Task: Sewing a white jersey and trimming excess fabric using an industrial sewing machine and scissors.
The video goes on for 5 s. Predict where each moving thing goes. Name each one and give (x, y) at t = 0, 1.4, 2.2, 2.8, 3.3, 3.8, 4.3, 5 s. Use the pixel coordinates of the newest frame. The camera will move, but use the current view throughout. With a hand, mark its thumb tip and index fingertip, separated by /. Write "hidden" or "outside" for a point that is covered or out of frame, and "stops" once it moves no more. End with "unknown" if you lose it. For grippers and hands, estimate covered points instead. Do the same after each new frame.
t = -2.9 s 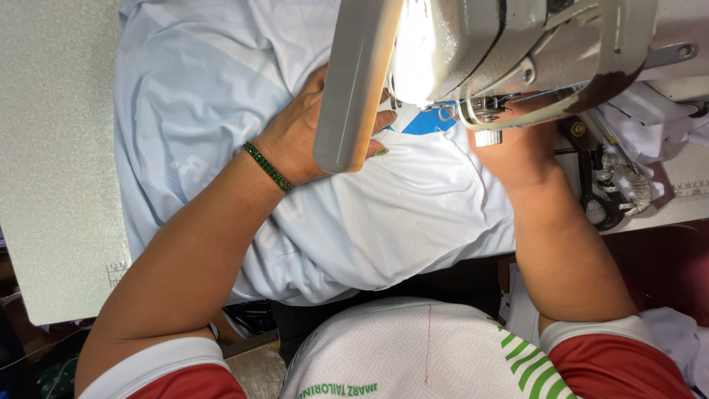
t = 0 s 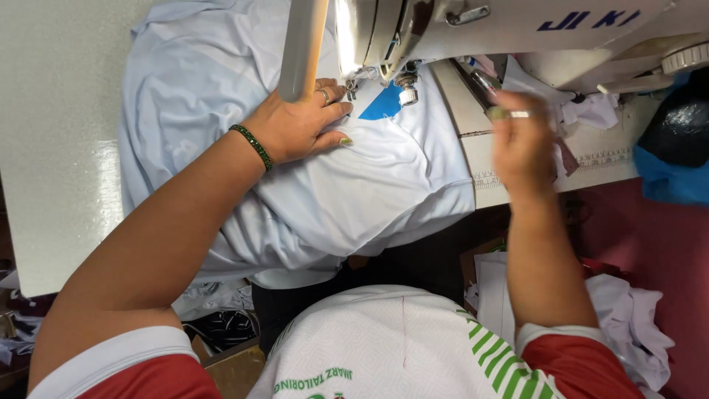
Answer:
white jersey with blue print: (299, 161) (240, 92) (245, 94) (241, 99) (244, 98) (247, 112) (279, 125) (266, 114)
left hand: (347, 138)/(349, 105) (339, 134)/(322, 77) (344, 144)/(348, 101) (346, 145)/(348, 102) (345, 145)/(347, 102) (343, 163)/(332, 123) (355, 227)/(342, 216) (347, 160)/(344, 107)
right hand: (515, 108)/(508, 97) (382, 114)/(374, 97) (370, 124)/(366, 103) (371, 123)/(366, 100) (377, 124)/(379, 97) (409, 92)/(404, 68) (437, 137)/(420, 130) (416, 138)/(399, 108)

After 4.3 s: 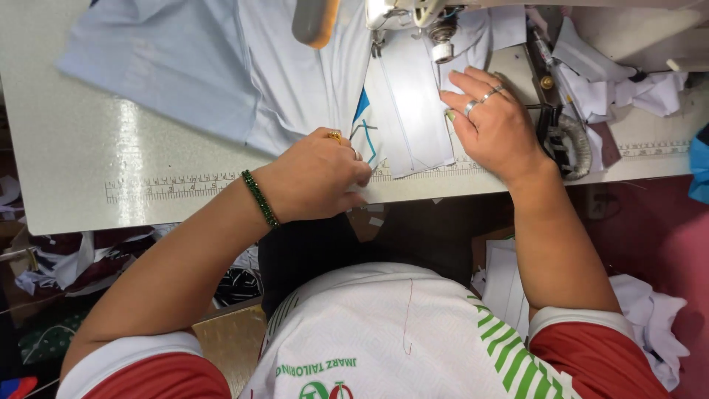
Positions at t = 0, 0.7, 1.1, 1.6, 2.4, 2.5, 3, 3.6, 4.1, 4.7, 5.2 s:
white jersey with blue print: (288, 78) (275, 64) (291, 73) (292, 76) (288, 72) (288, 71) (287, 74) (273, 70) (267, 67) stops
left hand: (361, 198)/(348, 184) (359, 124)/(362, 63) (395, 176)/(379, 155) (371, 121)/(362, 136) (367, 121)/(364, 136) (366, 124)/(362, 137) (367, 136)/(368, 143) (359, 121)/(363, 69) (363, 119)/(357, 65) (366, 118)/(361, 67) (366, 108)/(363, 63)
right hand: (462, 107)/(444, 97) (438, 106)/(423, 71) (430, 152)/(428, 127) (411, 130)/(423, 124) (432, 135)/(426, 134) (428, 130)/(415, 125) (422, 146)/(433, 152) (388, 123)/(380, 106) (390, 137)/(387, 116) (390, 129)/(383, 103) (395, 134)/(385, 124)

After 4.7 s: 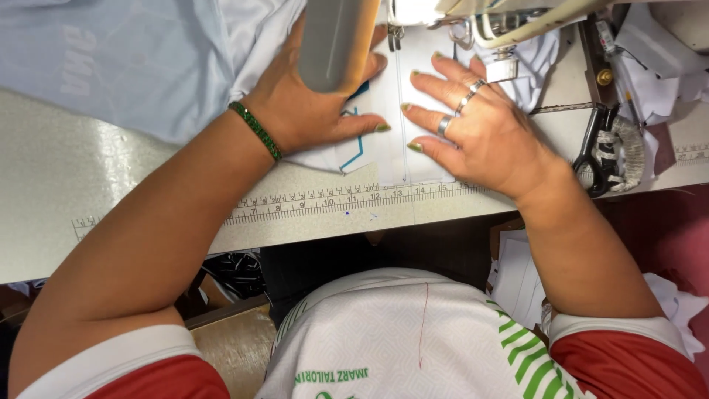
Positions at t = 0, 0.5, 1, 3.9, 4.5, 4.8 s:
white jersey with blue print: (249, 67) (254, 63) (259, 66) (103, 116) (106, 98) (101, 95)
large black-handled scissors: (605, 92) (605, 92) (605, 92) (605, 92) (602, 88) (630, 142)
left hand: (383, 128)/(376, 64) (382, 116)/(379, 60) (384, 135)/(378, 84) (216, 94)/(125, 38) outside outside
right hand: (412, 142)/(405, 111) (419, 151)/(409, 140) (443, 164)/(411, 145) outside (601, 184)/(624, 117) (662, 230)/(677, 189)

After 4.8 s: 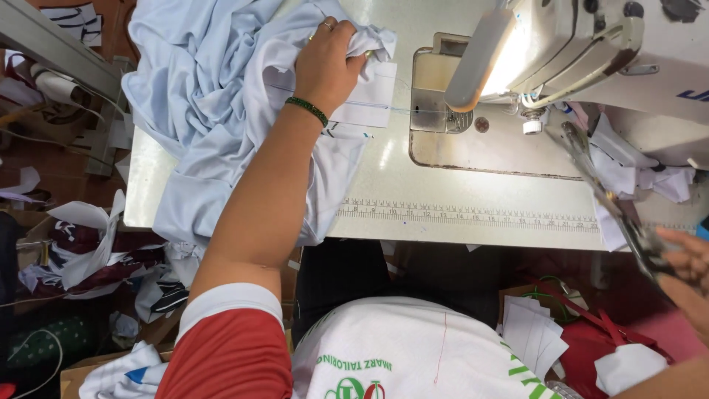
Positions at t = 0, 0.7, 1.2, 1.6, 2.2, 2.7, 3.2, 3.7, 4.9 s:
white jersey with blue print: (249, 111) (250, 110) (274, 132) (273, 135) (296, 119) (332, 108) (319, 111) (338, 97) (327, 114)
large black-handled scissors: (615, 208) (427, 172) (552, 205) (575, 185) (579, 180) stops
left hand: (362, 58)/(351, 44) (361, 55)/(350, 46) (397, 111)/(391, 113) (416, 82)/(430, 70) (412, 115)/(416, 52) (433, 49)/(434, 46) (386, 120)/(376, 92) (403, 108)/(412, 87) (386, 86)/(396, 84)
right hand: (647, 275)/(653, 243) (486, 207)/(431, 194) (564, 268)/(568, 231) (592, 238)/(582, 210) (436, 176)/(435, 156) (483, 142)/(489, 137) (467, 151)/(482, 118) (477, 132)/(480, 110) (444, 165)/(443, 143)

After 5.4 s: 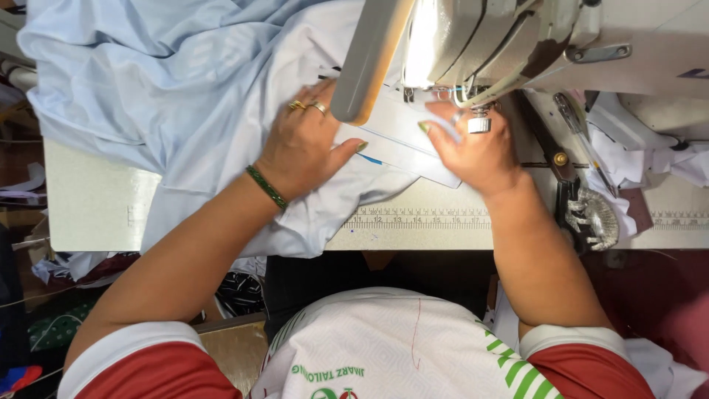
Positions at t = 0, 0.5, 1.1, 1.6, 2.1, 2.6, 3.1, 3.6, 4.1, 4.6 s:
white jersey with blue print: (249, 111) (244, 119) (248, 122) (244, 137) (249, 151) (247, 155) (245, 146) (254, 144) (262, 142) (272, 156)
large black-handled scissors: (563, 171) (563, 171) (563, 171) (563, 171) (563, 171) (563, 171) (563, 171) (563, 171) (564, 172) (608, 190)
left hand: (360, 134)/(345, 101) (355, 153)/(340, 99) (367, 169)/(363, 121) (371, 179)/(364, 131) (404, 252)/(415, 232) (347, 196)/(313, 141) (343, 174)/(326, 125) (360, 188)/(343, 133) (430, 207)/(419, 194) (410, 180)/(417, 193)
right hand: (423, 134)/(425, 115) (416, 155)/(430, 105) (458, 100)/(462, 82) (453, 120)/(435, 108) (431, 163)/(420, 151) (414, 201)/(433, 152) (417, 202)/(434, 154) (423, 214)/(442, 171) (587, 246)/(587, 198) (667, 273)/(654, 202)

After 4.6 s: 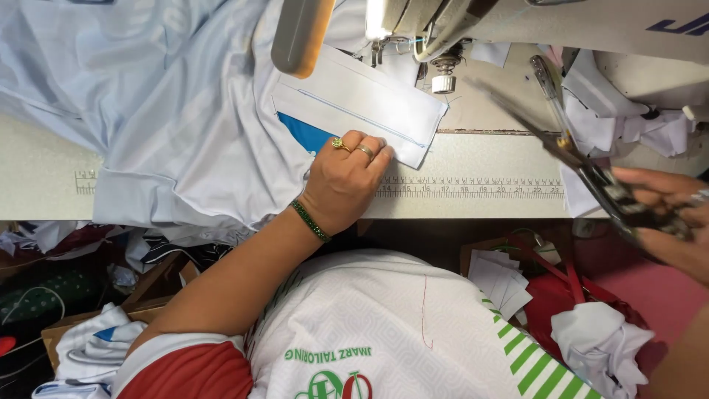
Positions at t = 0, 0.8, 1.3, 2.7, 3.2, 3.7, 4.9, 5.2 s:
large black-handled scissors: (576, 157) (510, 184) (506, 183) (509, 181) (509, 185) (508, 181) (507, 180) (501, 176)
left hand: (374, 141)/(381, 156) (365, 149)/(388, 144) stops
right hand: (622, 238)/(618, 168) (569, 246)/(525, 187) (553, 246)/(516, 185) (558, 242)/(516, 183) (557, 249)/(519, 188) (556, 244)/(515, 185) (540, 238)/(515, 182) (536, 237)/(511, 175)

